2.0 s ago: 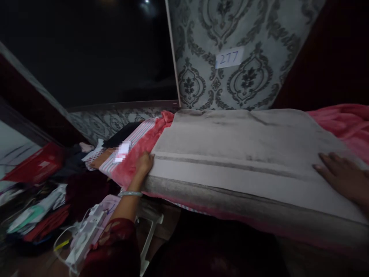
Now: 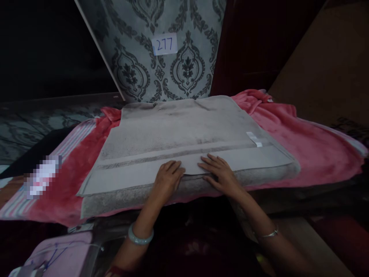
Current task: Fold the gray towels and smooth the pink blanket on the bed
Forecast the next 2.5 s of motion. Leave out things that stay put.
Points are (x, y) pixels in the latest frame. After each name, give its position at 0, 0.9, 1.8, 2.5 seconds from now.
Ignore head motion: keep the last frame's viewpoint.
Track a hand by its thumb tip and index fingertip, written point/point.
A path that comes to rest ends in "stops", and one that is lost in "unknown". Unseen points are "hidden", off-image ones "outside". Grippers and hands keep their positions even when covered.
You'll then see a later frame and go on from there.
gray towel with woven band and white tag: (187, 142) (180, 141) (182, 135) (182, 135)
left hand: (181, 174)/(185, 170) (183, 166)/(185, 165) (190, 163)/(192, 150) (189, 163)/(189, 149)
right hand: (204, 175)/(198, 164) (203, 166)/(200, 166) (241, 153)/(244, 140) (239, 136)/(241, 126)

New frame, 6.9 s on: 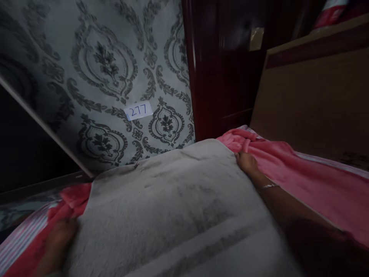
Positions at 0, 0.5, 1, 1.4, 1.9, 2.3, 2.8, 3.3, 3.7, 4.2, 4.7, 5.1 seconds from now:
gray towel with woven band and white tag: (173, 212) (178, 208) (178, 208) (190, 205) (195, 206) (199, 207) (205, 208) (209, 206) (204, 210) (209, 210) (212, 207) (214, 209)
right hand: (237, 153)/(238, 156) (203, 182)/(200, 171) (206, 182)/(203, 173) (195, 245)/(185, 225) (196, 246)/(187, 226) (194, 246)/(184, 226) (194, 245)/(184, 226) (185, 225)/(179, 211) (168, 226)/(165, 203) (184, 219)/(176, 200) (185, 225)/(182, 204) (185, 227)/(182, 205)

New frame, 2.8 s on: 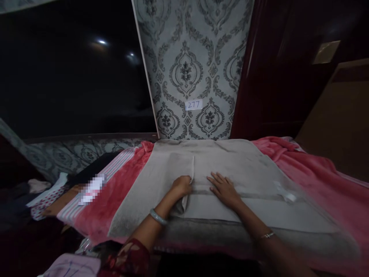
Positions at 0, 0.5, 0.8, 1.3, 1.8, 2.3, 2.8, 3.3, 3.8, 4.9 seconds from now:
gray towel with woven band and white tag: (222, 185) (225, 185) (221, 185) (225, 185) (228, 186) (229, 185) (233, 184) (231, 185) (227, 187) (231, 185)
left hand: (189, 189)/(192, 184) (201, 187)/(200, 180) (166, 178)/(165, 174) (171, 182)/(169, 177) unknown
right hand: (211, 188)/(206, 178) (208, 176)/(205, 171) (197, 174)/(197, 163) (207, 175)/(204, 165) (207, 178)/(208, 168) (207, 179)/(207, 169) (214, 177)/(213, 166) (215, 173)/(216, 164) (214, 165)/(211, 157) (219, 181)/(220, 168)

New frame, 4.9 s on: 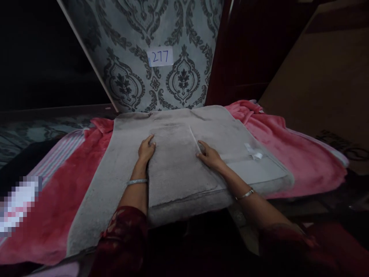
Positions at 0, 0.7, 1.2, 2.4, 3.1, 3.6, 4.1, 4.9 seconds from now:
left hand: (154, 143)/(153, 135) (176, 168)/(175, 154) (182, 180)/(180, 165) (172, 141)/(169, 133) stops
right hand: (197, 155)/(197, 141) (196, 166)/(191, 153) (185, 168)/(177, 159) (177, 185)/(168, 171) (170, 158)/(166, 145) (193, 226)/(177, 200) (196, 213)/(184, 199) (220, 182)/(214, 174)

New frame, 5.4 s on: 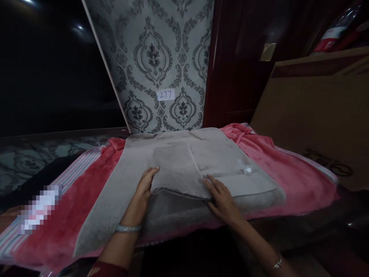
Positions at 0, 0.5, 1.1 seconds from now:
gray towel with woven band and white tag: (205, 168) (200, 173) (198, 178)
left hand: (161, 168)/(161, 168) (149, 174)/(147, 171) (153, 200)/(152, 186)
right hand: (212, 200)/(202, 180) (208, 202)/(191, 190) (160, 176)/(154, 166)

